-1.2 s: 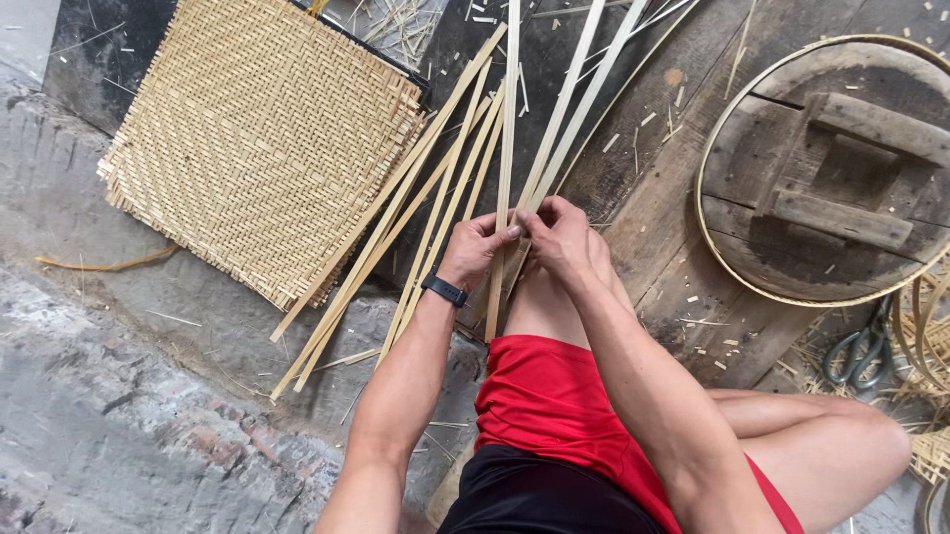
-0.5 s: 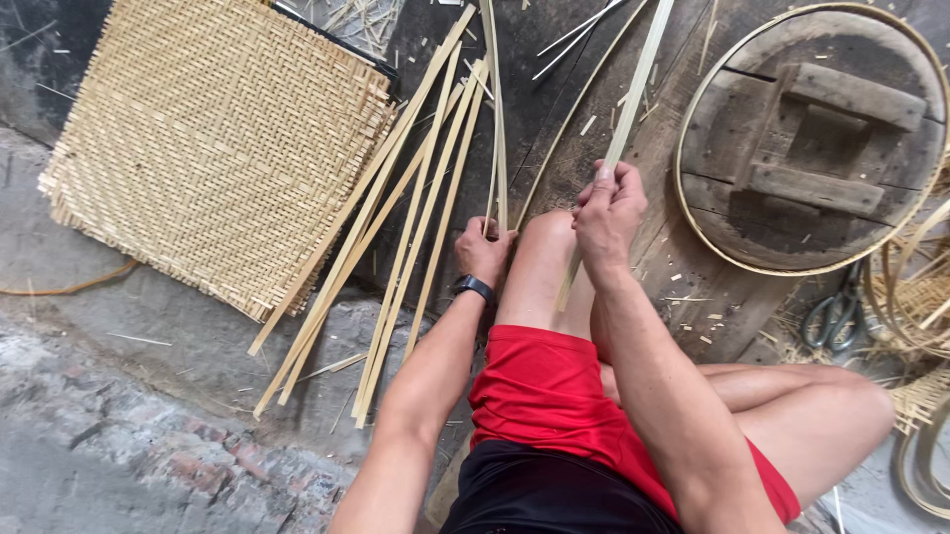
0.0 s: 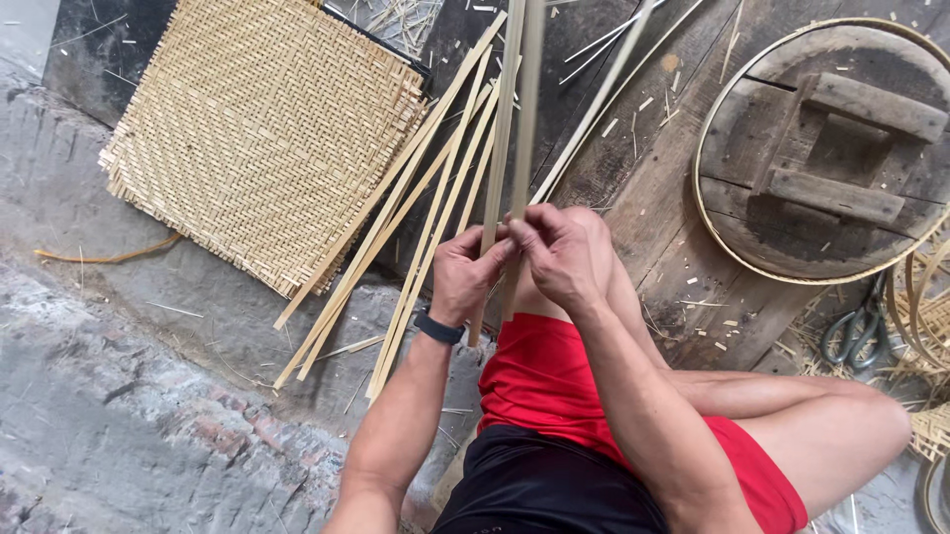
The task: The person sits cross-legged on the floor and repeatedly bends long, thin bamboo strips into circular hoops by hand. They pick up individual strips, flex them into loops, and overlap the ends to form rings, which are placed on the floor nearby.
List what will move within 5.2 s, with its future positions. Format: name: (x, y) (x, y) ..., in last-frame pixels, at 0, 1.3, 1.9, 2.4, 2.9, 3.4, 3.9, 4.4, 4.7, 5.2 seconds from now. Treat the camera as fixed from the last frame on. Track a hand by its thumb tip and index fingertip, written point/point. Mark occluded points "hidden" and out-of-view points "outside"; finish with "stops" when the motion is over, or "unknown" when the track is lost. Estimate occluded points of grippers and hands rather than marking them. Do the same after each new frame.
long flat bamboo strip: (497, 163) (483, 300) (587, 317) (568, 326) (543, 399) (549, 401) (601, 450) (594, 456) (589, 445) (644, 220)
long pale bamboo strip: (525, 141) (571, 206) (589, 248) (802, 468) outside outside outside outside outside (853, 112)
left hand: (505, 235)/(511, 224) (548, 336)/(540, 344) (592, 400)/(623, 383) (701, 432)/(705, 417) (730, 413)/(701, 399) (712, 382)/(699, 374) (712, 413)/(713, 406) (714, 413)/(720, 402) (705, 399)/(709, 398) (636, 227)/(638, 239)
right hand: (516, 220)/(508, 213) (673, 388)/(657, 379) (694, 402)/(693, 382) outside/(947, 528) outside (870, 385)/(840, 374) (906, 396)/(878, 386) (898, 389)/(870, 381) (896, 376)/(867, 369) (732, 186)/(718, 189)

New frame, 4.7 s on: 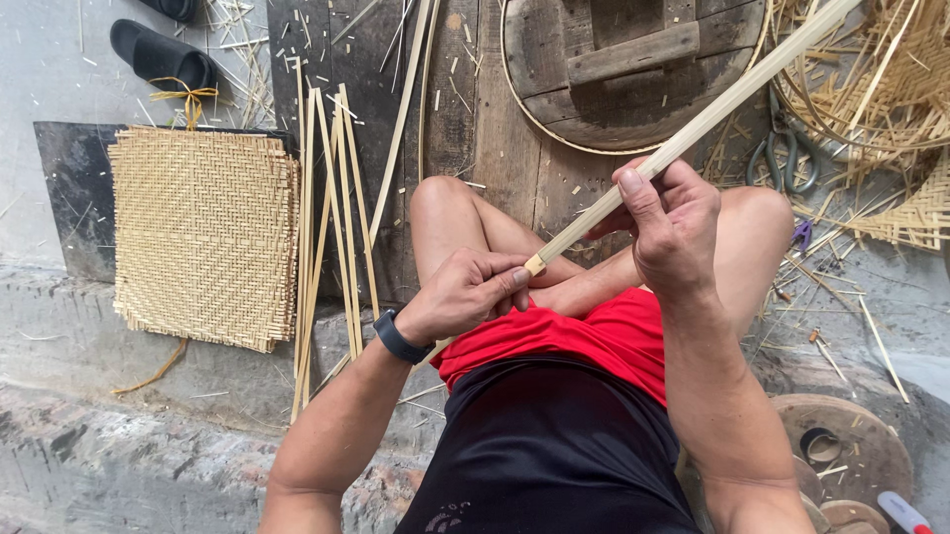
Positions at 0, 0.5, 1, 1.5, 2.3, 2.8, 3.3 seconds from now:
long flat bamboo strip: (436, 350) (358, 153) (261, 122) (299, 130) (515, 219) (380, 349) (381, 342)
long pale bamboo strip: (695, 129) outside outside outside (662, 66) (818, 147) (850, 127)
thin bamboo tying sliver: hidden hidden hidden (344, 128) (550, 232) (568, 230) (576, 200)
left hand: (522, 270)/(544, 269) (347, 162)/(367, 169) (250, 126)/(268, 120) (292, 133)/(312, 136) (510, 224)/(527, 226) (561, 262)/(571, 264) (569, 256)/(577, 248)
right hand: (628, 172)/(617, 178) (501, 80)/(499, 88) outside (360, 130)/(358, 119) (566, 247)/(570, 255) (577, 197)/(577, 196) (593, 238)/(602, 220)

